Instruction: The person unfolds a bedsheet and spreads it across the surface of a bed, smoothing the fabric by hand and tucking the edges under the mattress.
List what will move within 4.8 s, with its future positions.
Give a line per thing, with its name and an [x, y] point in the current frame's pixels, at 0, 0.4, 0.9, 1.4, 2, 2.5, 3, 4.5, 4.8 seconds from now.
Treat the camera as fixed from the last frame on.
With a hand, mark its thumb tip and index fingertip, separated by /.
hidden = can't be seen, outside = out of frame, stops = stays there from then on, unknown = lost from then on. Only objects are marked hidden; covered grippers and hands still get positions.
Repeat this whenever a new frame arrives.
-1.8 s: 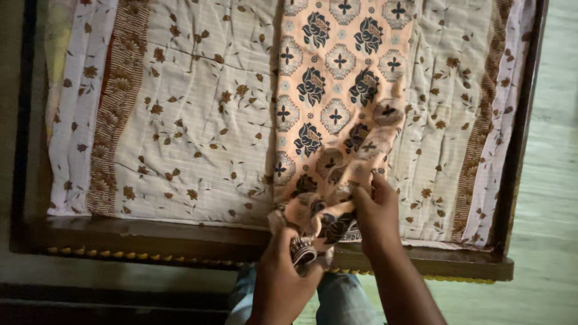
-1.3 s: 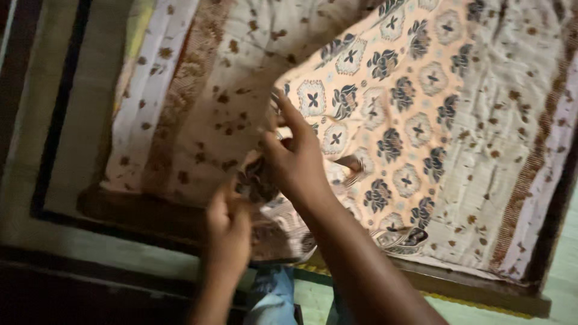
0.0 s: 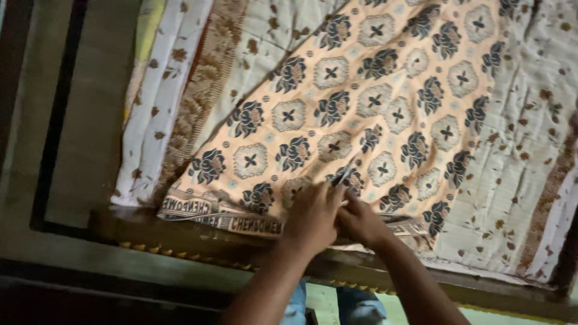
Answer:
peach and navy patterned bedsheet: [370, 113] [352, 122] [345, 125] [344, 116] outside stops
left hand: [330, 218]/[337, 187] [358, 254]/[338, 244] [433, 275]/[411, 252] [413, 256]/[395, 235] [424, 229]/[416, 180] [333, 261]/[307, 187] outside/[61, 269] unknown
right hand: [336, 210]/[335, 201] [398, 224]/[404, 215] [432, 255]/[437, 262] [439, 253]/[440, 248] [423, 228]/[468, 190] [365, 257]/[461, 197] outside/[316, 228] unknown

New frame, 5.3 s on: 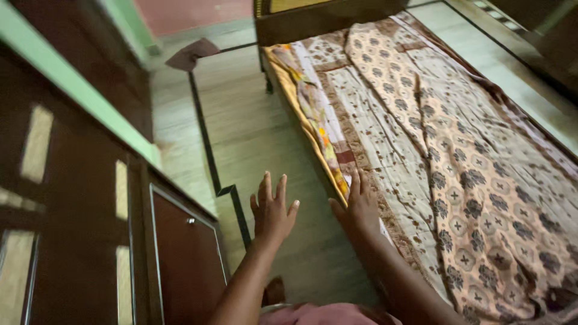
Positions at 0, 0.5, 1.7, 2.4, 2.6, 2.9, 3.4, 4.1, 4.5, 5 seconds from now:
peach and navy patterned bedsheet: [447, 153] [447, 153] [447, 153] [463, 168] [460, 168] [464, 165] [437, 161] [427, 152] [421, 148] [431, 164]
left hand: [297, 203]/[282, 176] [342, 159]/[342, 132] [423, 140]/[434, 131] [433, 161]/[444, 159] [438, 161]/[444, 161] [432, 159]/[435, 158] [380, 153]/[384, 157] [366, 141]/[370, 141] [368, 153]/[379, 154] [414, 204]/[427, 203]
right hand: [332, 202]/[359, 171] [386, 190]/[415, 174] [441, 175]/[463, 178] [437, 188]/[451, 185] [445, 190]/[450, 188] [447, 193]/[453, 193] [426, 211]/[428, 208] [443, 282]/[447, 277] [430, 249]/[456, 258] [436, 286]/[461, 303]

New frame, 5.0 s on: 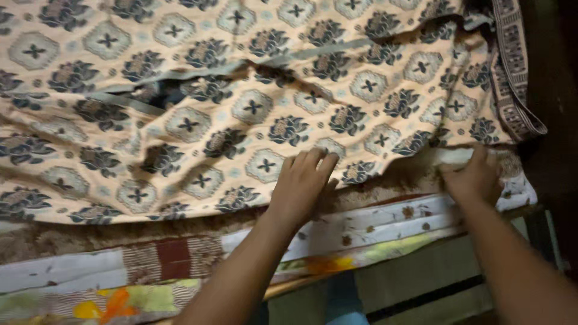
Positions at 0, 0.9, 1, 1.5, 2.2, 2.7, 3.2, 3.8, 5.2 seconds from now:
peach and navy patterned bedsheet: [235, 99] [375, 107] [383, 106] [249, 86] [249, 86] [249, 86] [249, 86] [81, 97] outside
left hand: [329, 181]/[335, 157] [436, 155]/[445, 141] [444, 161]/[449, 151] [393, 190]/[385, 152] [220, 218]/[207, 192] [101, 236]/[79, 210] [33, 220]/[18, 192] outside outside
right hand: [439, 167]/[472, 145] [553, 127]/[536, 121] [568, 127]/[549, 118] [458, 175]/[472, 141] [306, 177]/[317, 139] [200, 189]/[194, 144] [119, 171]/[95, 130] [19, 188]/outside outside

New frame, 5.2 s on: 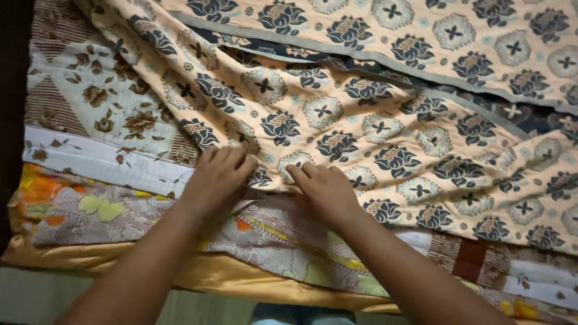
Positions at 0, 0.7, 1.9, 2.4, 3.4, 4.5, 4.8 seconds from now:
peach and navy patterned bedsheet: [361, 99] [306, 96] [225, 110] [217, 110] [338, 83] stops
left hand: [242, 184]/[254, 162] [157, 95]/[157, 77] [125, 132]/[128, 108] outside/[9, 102] [180, 197]/[166, 157] [436, 267]/[461, 235] [496, 273]/[531, 243]
right hand: [302, 192]/[291, 166] [191, 149]/[197, 107] [161, 170]/[156, 156] [152, 180]/[145, 164] [256, 215]/[280, 184] [482, 286]/[529, 261] [548, 302]/outside

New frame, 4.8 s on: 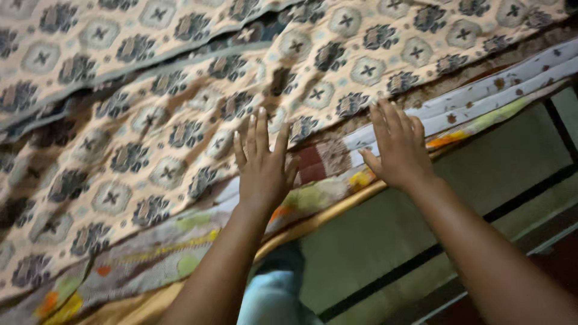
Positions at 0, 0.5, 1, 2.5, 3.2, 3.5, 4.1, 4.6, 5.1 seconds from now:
peach and navy patterned bedsheet: [208, 95] [208, 95] [208, 95] [340, 46] [361, 46] [373, 54] [391, 76] [381, 84] [368, 74]
left hand: [296, 163]/[285, 123] [364, 94]/[358, 58] [433, 24]/outside outside [501, 64]/[493, 59] [514, 109]/[496, 104] [522, 160]/[504, 154] [497, 164]/[484, 164] [512, 156]/[501, 142]
right hand: [363, 154]/[376, 108] [432, 105]/[464, 59] [490, 49]/[528, 3] outside outside outside outside outside outside

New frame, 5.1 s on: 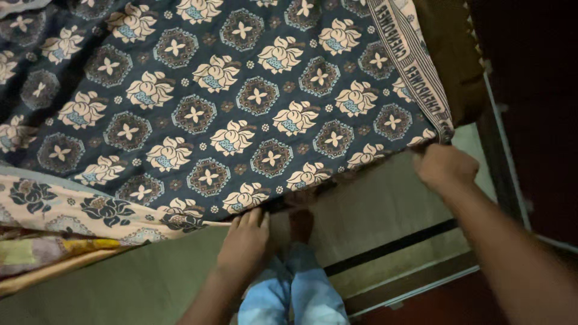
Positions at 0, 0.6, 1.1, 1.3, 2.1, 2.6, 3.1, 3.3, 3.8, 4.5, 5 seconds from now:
peach and navy patterned bedsheet: [212, 104] [212, 104] [212, 104] [212, 104] [212, 104] [67, 77] [13, 98] outside outside outside outside
left hand: [266, 234]/[266, 214] [223, 202]/[201, 170] [92, 229]/[48, 203] [39, 246]/outside outside outside outside outside outside outside outside
right hand: [417, 157]/[427, 162] [275, 147]/[277, 112] [119, 187]/[103, 141] [61, 208]/[36, 161] outside outside outside outside outside outside outside

